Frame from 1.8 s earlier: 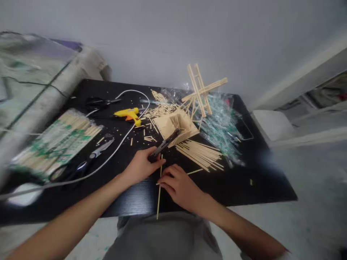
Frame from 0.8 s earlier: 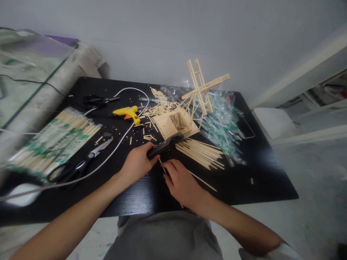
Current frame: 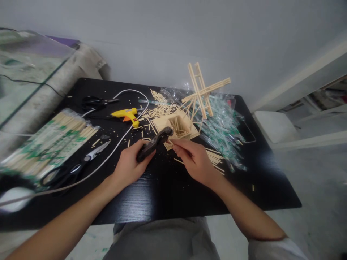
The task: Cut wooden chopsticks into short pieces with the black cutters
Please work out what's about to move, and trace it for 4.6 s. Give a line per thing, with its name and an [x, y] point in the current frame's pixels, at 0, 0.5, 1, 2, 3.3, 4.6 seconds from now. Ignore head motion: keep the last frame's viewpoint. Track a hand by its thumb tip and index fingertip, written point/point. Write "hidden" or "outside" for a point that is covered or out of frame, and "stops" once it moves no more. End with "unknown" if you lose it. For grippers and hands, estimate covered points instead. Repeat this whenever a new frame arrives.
black cutters: [155, 143] [161, 149] [162, 150] [162, 150] [162, 154] [162, 157]
wooden chopstick: [181, 148] [180, 153] [181, 153] [180, 152] [179, 152] [177, 156]
left hand: [152, 151]/[151, 150] [154, 157]/[154, 149] [155, 157]/[154, 150] [149, 160]/[147, 161] [147, 162]/[149, 160] [147, 163]/[152, 158]
right hand: [174, 147]/[167, 145] [176, 148]/[174, 152] [176, 150]/[174, 152] [176, 150]/[174, 154] [174, 154]/[176, 163] [177, 157]/[174, 166]

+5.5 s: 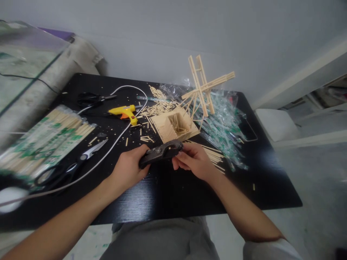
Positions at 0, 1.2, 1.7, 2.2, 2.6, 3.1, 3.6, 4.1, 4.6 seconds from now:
black cutters: [160, 153] [160, 151] [153, 144] [136, 133] [119, 126] [124, 127] [131, 121] [154, 130] [152, 135]
wooden chopstick: [177, 151] [177, 150] [179, 147] [179, 150] [160, 159] [158, 160] [159, 159] [160, 156] [161, 157]
wooden chopstick: hidden hidden hidden hidden hidden [199, 154] [170, 165] [162, 158] [163, 159]
left hand: [146, 161]/[147, 160] [149, 159]/[147, 161] [159, 159]/[156, 171] [153, 151]/[154, 151] [146, 143]/[143, 147] [149, 142]/[144, 148] [153, 143]/[146, 149] [164, 153]/[155, 154] [166, 158]/[160, 155]
right hand: [174, 153]/[172, 160] [174, 152]/[170, 159] [176, 149]/[168, 143] [197, 145]/[204, 149] [190, 160]/[188, 158] [194, 158]/[188, 155] [170, 167]/[166, 167] [155, 164]/[155, 162] [158, 165]/[158, 166]

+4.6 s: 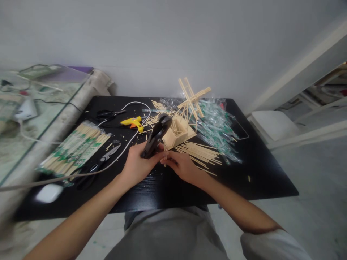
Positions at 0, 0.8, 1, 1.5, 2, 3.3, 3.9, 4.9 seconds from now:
black cutters: [156, 136] [156, 141] [156, 142] [157, 145] [142, 147] [149, 155] [149, 156] [146, 148]
wooden chopstick: [164, 154] [165, 152] [164, 152] [165, 152] [164, 154] [163, 153] [163, 153] [176, 159]
left hand: [167, 152]/[163, 151] [165, 154]/[162, 153] [165, 155]/[162, 154] [166, 155]/[164, 157] [134, 156]/[131, 144] [134, 162]/[136, 147] [125, 163]/[132, 156] [145, 152]/[144, 151]
right hand: [162, 161]/[162, 163] [161, 163]/[160, 162] [161, 162]/[160, 161] [162, 161]/[158, 163] [162, 160]/[159, 161] [161, 161]/[161, 165] [160, 161]/[161, 165] [176, 164]/[174, 157]

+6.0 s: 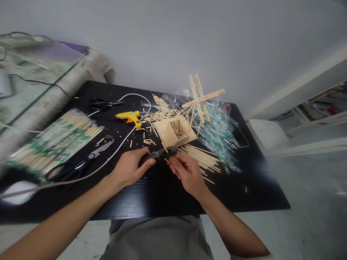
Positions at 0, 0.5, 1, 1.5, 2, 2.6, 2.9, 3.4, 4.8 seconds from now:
black cutters: [158, 155] [158, 163] [158, 159] [160, 158] [159, 161] [159, 159] [157, 155] [156, 150] [156, 146]
wooden chopstick: [207, 180] [207, 180] [207, 180] [207, 180] [207, 180] [207, 180] [207, 180] hidden [190, 169]
wooden chopstick: [171, 160] [174, 178] [176, 177] [175, 171] [174, 173] [172, 176] [173, 183] [179, 175] hidden
left hand: [154, 159]/[149, 162] [154, 167]/[149, 167] [153, 162]/[148, 166] [155, 163]/[152, 160] [154, 164]/[150, 164] [155, 162]/[145, 165] [153, 158]/[145, 164] [152, 154]/[145, 166] [150, 151]/[146, 165]
right hand: [170, 156]/[168, 166] [170, 169]/[171, 179] [170, 168]/[171, 163] [172, 165]/[173, 166] [170, 166]/[170, 169] [169, 168]/[176, 160] [169, 168]/[179, 153] [174, 163]/[174, 155] [186, 167]/[186, 167]

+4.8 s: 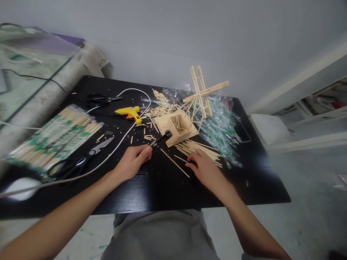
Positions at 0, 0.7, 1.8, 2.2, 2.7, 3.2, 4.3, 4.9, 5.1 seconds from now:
black cutters: [157, 142] [158, 150] [149, 139] [152, 141] [162, 140] [161, 133] [163, 136] [165, 140] [164, 141]
wooden chopstick: [191, 165] [181, 164] [180, 149] [178, 150] [171, 154] [166, 154] [165, 157] stops
wooden chopstick: hidden [173, 171] [183, 142] [179, 148] [169, 152] [164, 153] [163, 155] stops
left hand: [151, 147]/[147, 161] [163, 163]/[157, 166] [161, 156]/[157, 159] [160, 155]/[157, 157] [169, 152]/[166, 150] [165, 149]/[164, 146] [166, 150]/[163, 148] [165, 153]/[162, 148] [166, 153]/[162, 149]
right hand: [187, 162]/[187, 162] [179, 171]/[177, 176] [185, 139]/[183, 134] [174, 146]/[176, 146] [163, 156]/[162, 157] [160, 158]/[161, 161] [158, 162]/[159, 163] [157, 162]/[157, 162] [159, 163]/[157, 158]

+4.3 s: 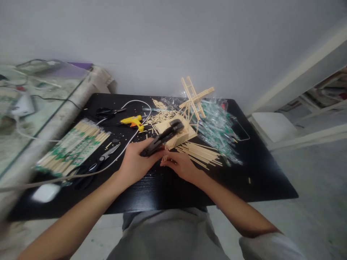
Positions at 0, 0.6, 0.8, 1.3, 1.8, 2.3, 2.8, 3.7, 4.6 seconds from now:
black cutters: [162, 139] [164, 143] [163, 143] [162, 143] [145, 141] [143, 144] [160, 145] [155, 142] [155, 136]
left hand: [165, 151]/[163, 149] [165, 154]/[162, 149] [165, 154]/[162, 151] [165, 154]/[161, 152] [146, 150]/[144, 145] [147, 156]/[140, 151] [162, 154]/[159, 149] [161, 155]/[158, 150] [163, 154]/[158, 153]
right hand: [161, 164]/[161, 165] [159, 164]/[160, 164] [161, 164]/[159, 160] [163, 159]/[159, 159] [163, 160]/[159, 159] [163, 159]/[159, 157] [161, 162]/[158, 162] [160, 163]/[158, 164] [159, 164]/[157, 165]

